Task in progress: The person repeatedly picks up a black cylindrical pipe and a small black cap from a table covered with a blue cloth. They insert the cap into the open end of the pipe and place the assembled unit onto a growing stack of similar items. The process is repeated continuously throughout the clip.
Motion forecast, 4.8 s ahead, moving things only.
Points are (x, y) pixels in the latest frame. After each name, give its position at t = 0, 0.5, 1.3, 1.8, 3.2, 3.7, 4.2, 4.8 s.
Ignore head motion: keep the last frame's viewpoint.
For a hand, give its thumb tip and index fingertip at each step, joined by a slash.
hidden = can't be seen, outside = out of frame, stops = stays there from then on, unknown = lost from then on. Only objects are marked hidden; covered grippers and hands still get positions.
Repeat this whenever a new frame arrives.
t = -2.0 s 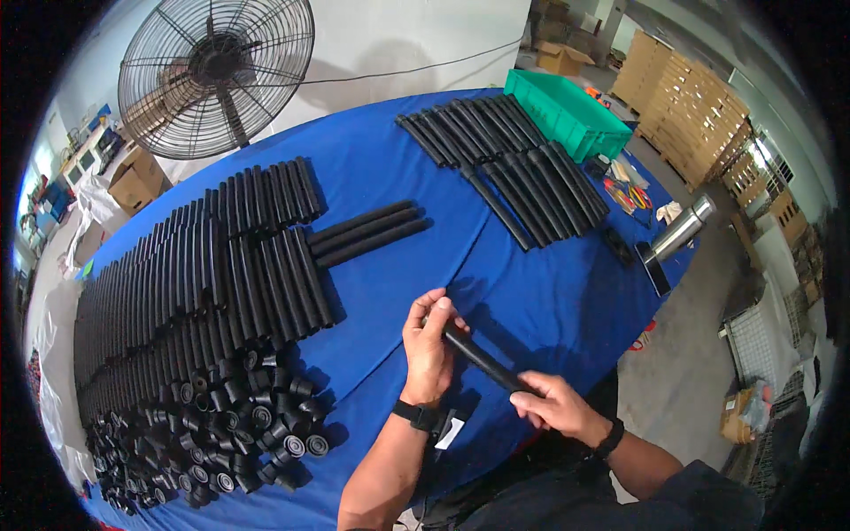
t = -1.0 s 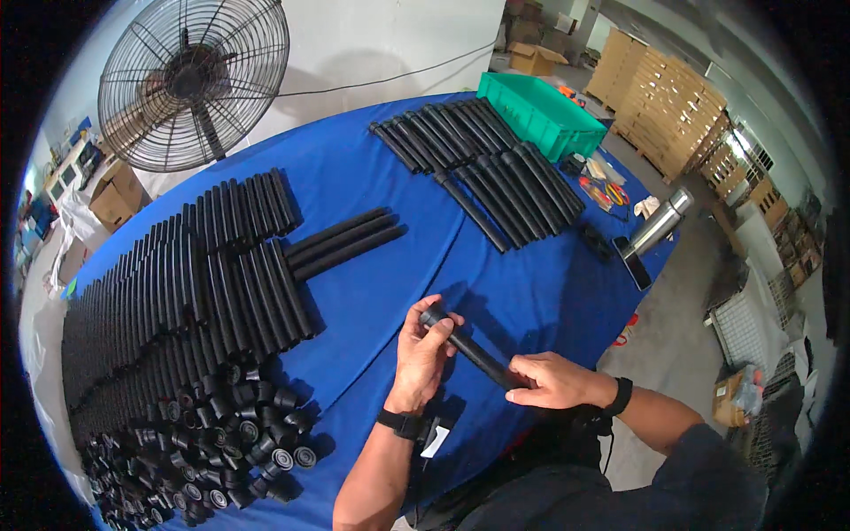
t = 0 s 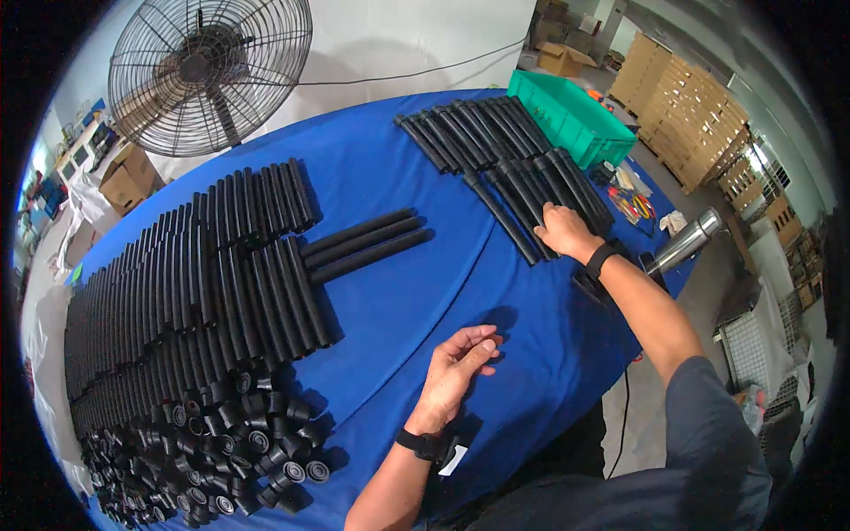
left hand: (490, 342)/(494, 330) (491, 343)/(494, 329) (492, 343)/(496, 330) (490, 342)/(494, 331) (472, 332)/(482, 327) (469, 332)/(477, 324) stops
right hand: (540, 227)/(551, 216) (537, 222)/(546, 210) (512, 233)/(504, 205) (509, 230)/(514, 203) (737, 518)/(722, 515) (681, 503)/(678, 519) outside outside

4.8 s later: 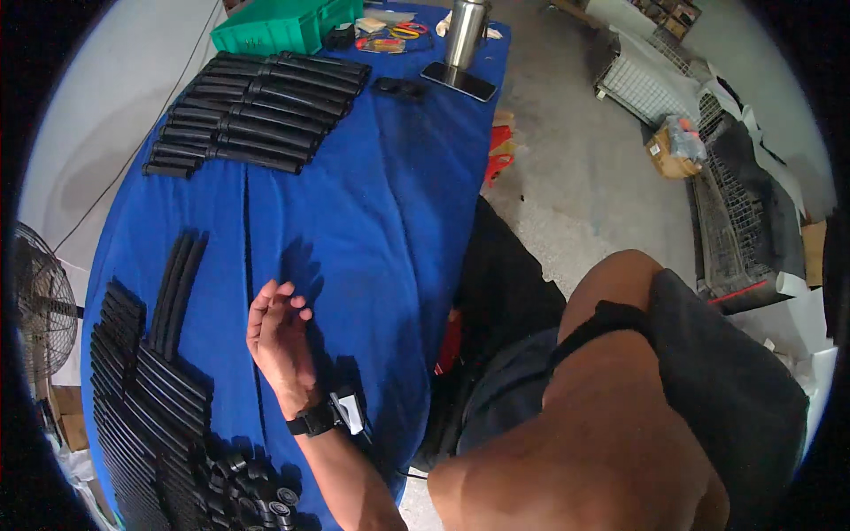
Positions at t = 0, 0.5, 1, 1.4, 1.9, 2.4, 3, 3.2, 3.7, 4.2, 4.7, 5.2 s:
black pipe: (185, 296) (185, 296) (185, 296) (185, 296) (185, 296) (185, 296) (185, 296) (185, 296) (185, 296) (185, 302) (224, 289) (277, 267)
left hand: (275, 300)/(275, 281) (277, 300)/(276, 280) (278, 300)/(280, 284) (282, 301)/(282, 285) (282, 295)/(285, 279) (271, 300)/(274, 279) (272, 299)/(277, 277) (282, 297)/(287, 280) (323, 305)/(329, 299) (341, 302)/(354, 301) (338, 298)/(350, 295) (292, 317)/(293, 309)
right hand: outside outside outside (586, 519)/outside outside/(471, 530) (488, 509)/outside (526, 513)/outside (553, 505)/outside (256, 321)/(252, 329) (221, 264)/(191, 266) (249, 269)/(240, 258) (296, 247)/(291, 259)

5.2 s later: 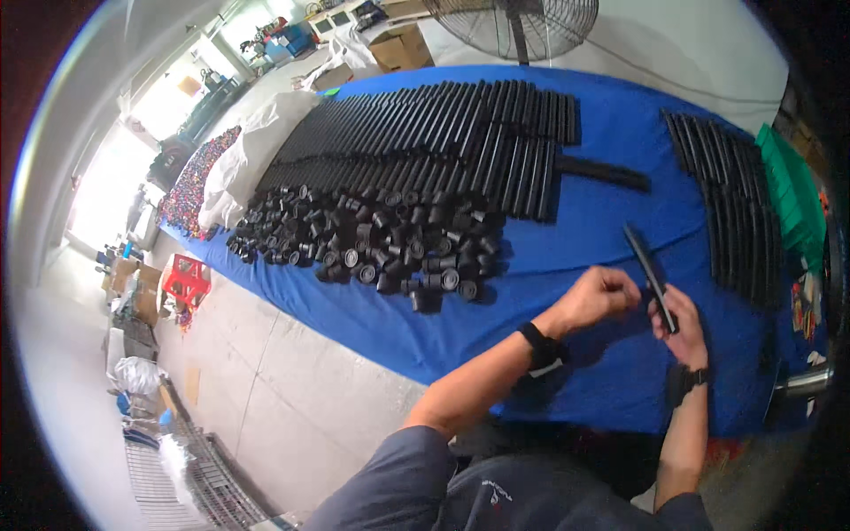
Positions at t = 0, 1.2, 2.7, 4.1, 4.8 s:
black pipe: (652, 279) (649, 273) (662, 311) (663, 316) (641, 343)
small black cap: hidden (596, 272) (613, 316) (620, 278) (606, 273)
left hand: (628, 300)/(633, 300) (590, 265)/(601, 256) (633, 312)/(643, 314) (613, 261)/(640, 259) (600, 248)/(618, 258)
right hand: (668, 292)/(656, 288) (656, 304)/(651, 281) (695, 333)/(690, 326) (658, 351)/(658, 347) (637, 376)/(642, 368)

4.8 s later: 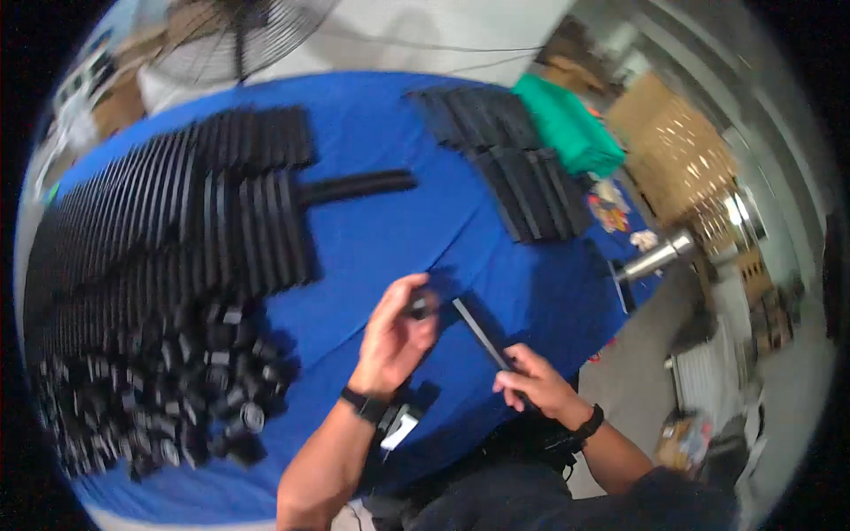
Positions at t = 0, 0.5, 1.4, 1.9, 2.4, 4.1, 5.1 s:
black pipe: (490, 348) (445, 366) (442, 360) (435, 357) (443, 364) stops
small black cap: (420, 307) (392, 305) (393, 311) (393, 308) (402, 310) (391, 311) (389, 313)
left hand: (400, 283)/(423, 283) (380, 276)/(397, 284) (411, 292)/(416, 290) (373, 278)/(408, 294) (383, 277)/(411, 299) (359, 277)/(397, 300) (337, 278)/(394, 272)
right hand: (502, 374)/(499, 361) (469, 392)/(457, 400) (464, 393)/(452, 373) (463, 389)/(449, 378) (467, 397)/(452, 390) (461, 412)/(459, 368) (472, 406)/(475, 366)

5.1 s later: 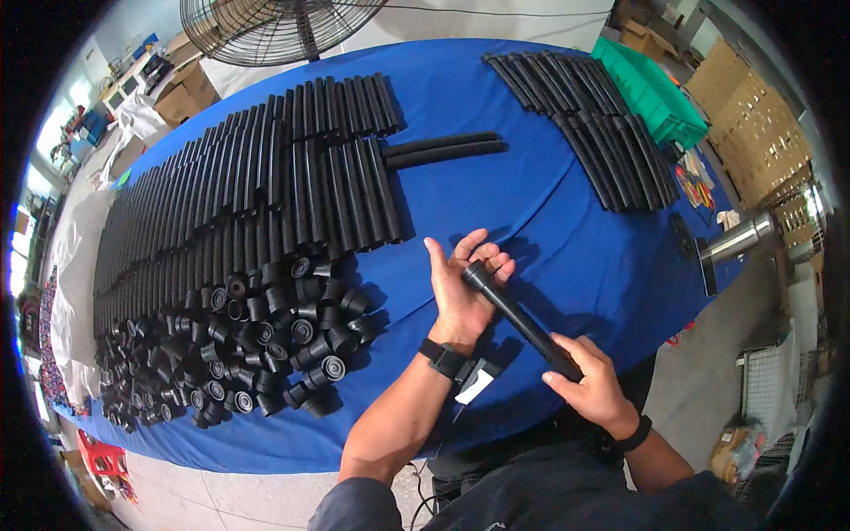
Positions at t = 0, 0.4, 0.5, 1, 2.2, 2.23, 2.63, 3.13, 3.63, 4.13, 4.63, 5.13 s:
black pipe: (526, 325) (514, 327) (512, 327) (518, 320) (515, 339) (515, 339) (541, 329) (700, 165) (629, 160) (638, 158) hidden hidden
small black cap: (475, 275) (467, 275) (465, 275) (475, 274) (464, 277) (464, 277) (504, 269) (663, 110) (621, 123) (627, 122) hidden hidden
left hand: (425, 240)/(481, 234) (429, 241)/(471, 260) (428, 242)/(469, 262) (429, 233)/(468, 247) (436, 239)/(465, 265) (436, 239)/(465, 265) (429, 232)/(483, 233) (479, 238)/(512, 250) (478, 247)/(499, 255) (502, 247)/(513, 253) (501, 226)/(496, 241) (434, 186)/(429, 147)
right hand: (549, 374)/(556, 333) (536, 377)/(543, 333) (535, 377)/(542, 333) (541, 367)/(549, 327) (545, 363)/(526, 378) (545, 363)/(526, 378) (573, 351)/(552, 366) (710, 172)/(708, 188) (619, 171)/(630, 168) (633, 154)/(639, 159) (565, 190)/(552, 194) (570, 186)/(563, 189)

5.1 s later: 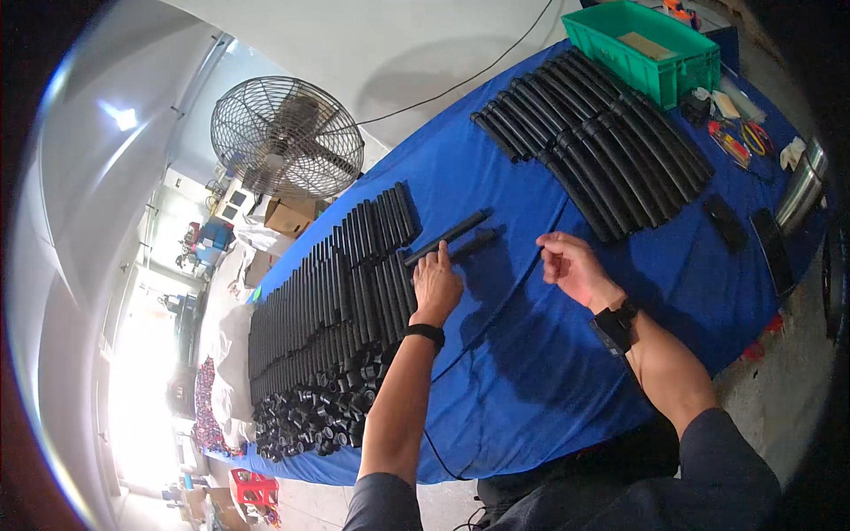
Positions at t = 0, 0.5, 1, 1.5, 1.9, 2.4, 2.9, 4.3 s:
black pipe: (448, 238) (475, 318) (508, 379) (552, 391) (610, 389) (564, 378) (548, 397) (544, 373)
left hand: (452, 274)/(439, 243) (469, 326)/(468, 309) (528, 365)/(518, 359) (589, 394)/(573, 384) (634, 408)/(623, 393) (563, 391)/(556, 358) (518, 365)/(546, 369) (536, 370)/(530, 351)
right hand: (550, 241)/(545, 245) (548, 252)/(542, 253) (584, 331)/(576, 325) (641, 363)/(638, 342) (668, 363)/(651, 354) (624, 383)/(613, 377) (571, 382)/(540, 405) (558, 396)/(558, 384)

